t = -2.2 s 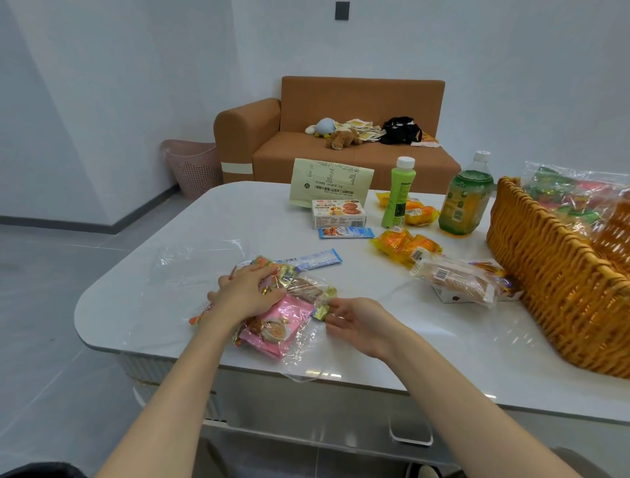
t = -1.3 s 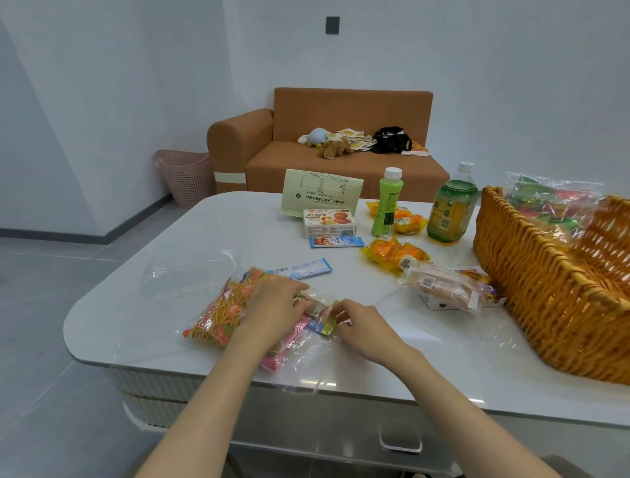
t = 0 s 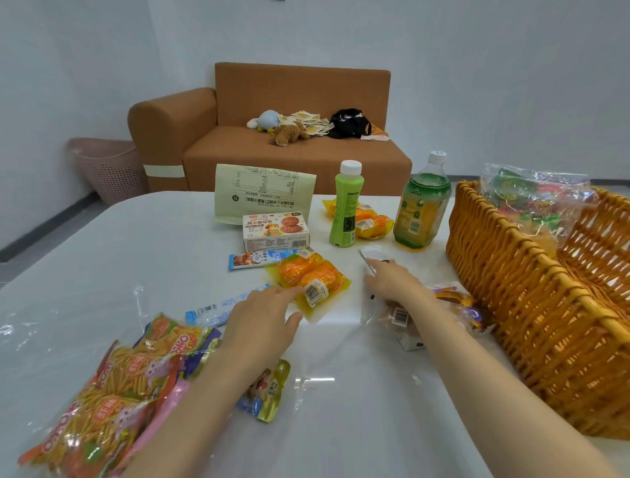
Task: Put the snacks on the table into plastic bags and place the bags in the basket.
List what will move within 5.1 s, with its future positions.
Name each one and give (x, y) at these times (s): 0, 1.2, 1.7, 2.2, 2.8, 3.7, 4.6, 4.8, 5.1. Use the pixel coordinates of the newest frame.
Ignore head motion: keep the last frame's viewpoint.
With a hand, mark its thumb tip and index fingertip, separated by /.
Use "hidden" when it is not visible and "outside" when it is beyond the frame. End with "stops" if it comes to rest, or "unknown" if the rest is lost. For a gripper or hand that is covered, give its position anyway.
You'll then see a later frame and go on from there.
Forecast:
clear plastic bag of mixed snacks: (157, 389) (157, 389) (180, 421) (187, 404) (188, 404) (188, 409) (247, 404) (254, 405) (253, 410)
small green-edged snack packet: (264, 386) (264, 386) (264, 386) (264, 386) (264, 386) (254, 401) (307, 457) (303, 456) (294, 476)
white and black seaweed snack packet: (370, 264) (304, 305) (334, 406) (268, 379) (237, 370) (208, 366) (288, 380) (297, 385) (299, 401)
left hand: (305, 301)/(305, 270) (267, 278)/(262, 256) (193, 367)/(196, 333) (177, 381)/(140, 328) (176, 387)/(140, 328) (178, 382)/(166, 320) (258, 373)/(262, 318) (267, 361)/(265, 311) (263, 433)/(267, 373)
right hand: (367, 275)/(367, 260) (321, 298)/(319, 290) (362, 392)/(359, 387) (316, 401)/(306, 390) (268, 385)/(277, 387) (273, 410)/(255, 396) (325, 459)/(289, 417) outside/(293, 423) outside/(287, 423)

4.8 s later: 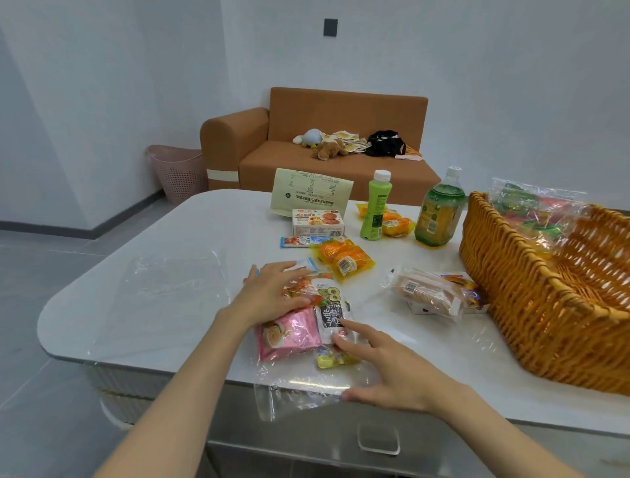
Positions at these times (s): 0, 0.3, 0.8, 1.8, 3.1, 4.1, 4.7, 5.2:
clear plastic bag of mixed snacks: (300, 325) (302, 324) (297, 321) (299, 323) (298, 320) (299, 318) (303, 315) (299, 308)
small green-edged snack packet: (333, 357) (330, 365) (324, 380) (336, 371) hidden hidden hidden hidden
white and black seaweed snack packet: (332, 310) (334, 313) (333, 318) (333, 317) (333, 301) (335, 310) (325, 314) (321, 298)
left hand: (312, 295)/(312, 266) (312, 322)/(314, 297) (263, 378)/(286, 359) (250, 335)/(253, 342) (314, 332)/(302, 304) (284, 356)/(283, 310) (280, 294)/(283, 267) (293, 297)/(289, 273)
right hand: (341, 395)/(328, 331) (333, 382)/(324, 332) (348, 370)/(324, 340) (354, 334)/(354, 345) (342, 343)/(322, 309) (332, 339)/(334, 303) (325, 287)/(317, 265) (312, 289)/(306, 269)

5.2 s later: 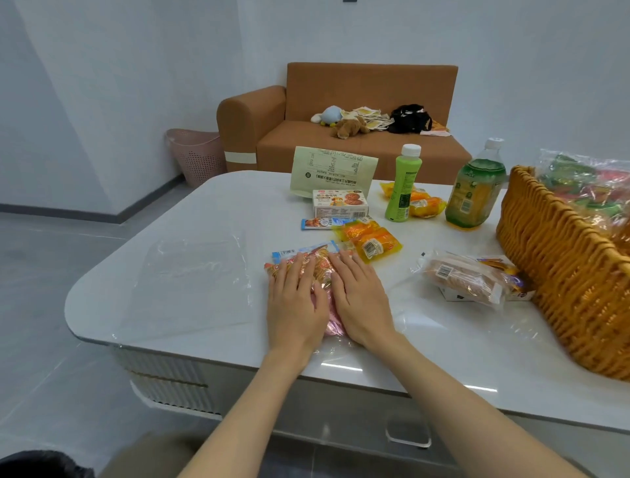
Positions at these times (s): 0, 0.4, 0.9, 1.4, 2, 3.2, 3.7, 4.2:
clear plastic bag of mixed snacks: (323, 294) (328, 298) (323, 296) (320, 292) (374, 259) outside (568, 235) (569, 234)
white and black seaweed snack packet: (345, 283) (342, 271) (360, 284) (362, 282) hidden hidden hidden hidden
left hand: (316, 282)/(312, 256) (323, 279)/(313, 253) (267, 329)/(301, 274) (302, 333)/(304, 278) (338, 242)/(339, 228) (609, 175)/(572, 158) (594, 210)/(573, 189) (589, 210)/(567, 185)
right hand: (337, 273)/(329, 252) (340, 284)/(328, 257) (366, 337)/(327, 312) (357, 321)/(331, 307) (437, 194)/(420, 209) outside (601, 178)/(594, 177) (585, 244)/(593, 181)

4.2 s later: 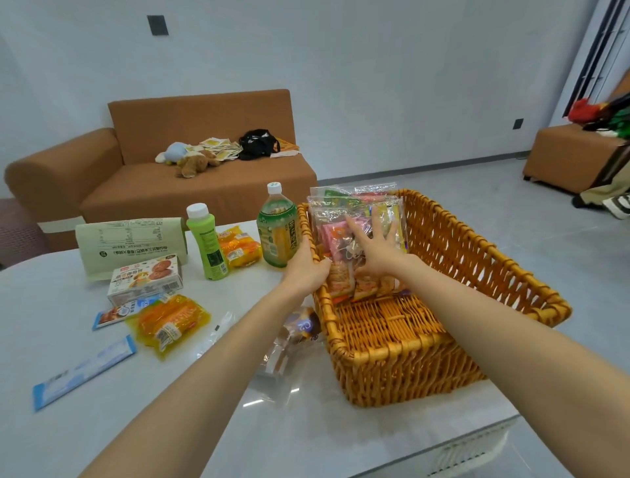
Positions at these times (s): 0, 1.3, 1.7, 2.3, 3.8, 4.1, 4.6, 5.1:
clear plastic bag of mixed snacks: (362, 251) (362, 235) stops
light green drink bottle: (208, 242) (208, 242) (208, 242) (191, 242) (178, 241) stops
yellow wrapped bun packet: (176, 326) (176, 326) (176, 326) (167, 320) (162, 339) (160, 337) (160, 336) (147, 357)
yellow wrapped bun packet: (155, 315) (155, 315) (155, 315) hidden (170, 305) (170, 305) (171, 304) (143, 328)
bunch of yellow bun packets: (239, 248) (239, 248) (239, 248) (239, 248) (234, 254) (234, 259) (238, 260) (239, 295)
left hand: (328, 255)/(316, 230) (112, 328)/(117, 291) (164, 315)/(155, 293) (170, 322)/(175, 294) (180, 295)/(184, 291) (180, 297)/(185, 293) (181, 296)/(185, 294) (158, 310)/(163, 296)
right hand: (357, 270)/(347, 214) (207, 299)/(210, 266) (191, 277)/(203, 251) (184, 257)/(197, 244) (208, 262)/(215, 240) (200, 245)/(209, 226) (209, 253)/(220, 238) (204, 273)/(218, 265)

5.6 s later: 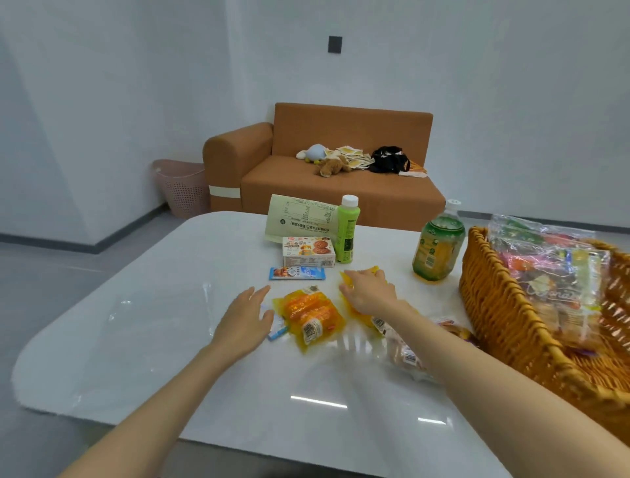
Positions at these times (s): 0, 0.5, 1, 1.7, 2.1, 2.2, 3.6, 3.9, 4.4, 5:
clear plastic bag: (148, 340) (166, 327) (223, 328) (286, 311) (273, 276) (267, 270) (293, 350) (303, 361) (293, 353) (254, 342)
pale blue stick sachet: (274, 326) (239, 332) stops
left hand: (271, 306)/(266, 282) (221, 368)/(205, 338) (194, 391)/(218, 372) (208, 392)/(216, 381) (223, 366)/(233, 352) (233, 365)/(245, 348) (204, 364)/(221, 355) (208, 349)/(235, 344) (195, 331)/(220, 322) (141, 329)/(172, 320)
right hand: (342, 282)/(347, 269) (293, 358)/(291, 330) (307, 362)/(309, 343) (299, 317)/(310, 303) (218, 361)/(245, 313) (233, 349)/(246, 313) (264, 385)/(245, 383) (222, 412)/(239, 362) (213, 411)/(246, 354) (259, 366)/(272, 325)

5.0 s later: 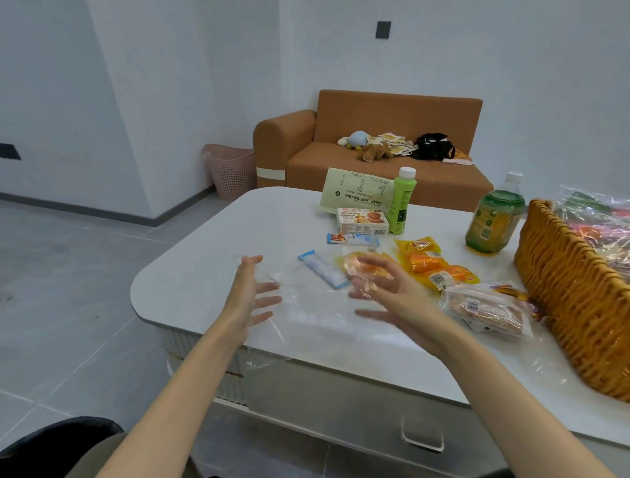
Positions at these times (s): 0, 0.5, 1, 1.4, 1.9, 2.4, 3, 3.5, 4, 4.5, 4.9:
clear plastic bag: (305, 306) (298, 323) (289, 309) (315, 309) (339, 306) (338, 311) (345, 312) (320, 286) (313, 318) (306, 307) (296, 293)
yellow wrapped bun packet: (387, 273) (387, 273) (411, 250) (374, 305) (316, 339) (313, 342) (313, 342) (278, 308) (273, 323) (272, 319) (266, 307)
yellow wrapped bun packet: (362, 264) (362, 264) (362, 264) (362, 264) (362, 264) (362, 264) (362, 264) (362, 264) (362, 264) (381, 242) (392, 282)
left hand: (248, 255)/(265, 255) (252, 255)/(262, 258) (232, 249)/(243, 253) (263, 253)/(276, 255) (285, 253)/(291, 252) (299, 252)/(297, 255) (291, 274)/(301, 270) (251, 251)/(261, 245) (265, 259)/(275, 254) (264, 257)/(273, 253) (244, 251)/(255, 251)
right hand: (351, 283)/(357, 257) (367, 286)/(368, 269) (410, 241)/(419, 245) (368, 301)/(362, 292) (324, 332)/(324, 325) (324, 328)/(330, 339) (319, 331)/(323, 343) (384, 252)/(383, 256) (375, 270)/(352, 242) (378, 240)/(386, 236) (382, 279)/(396, 272)

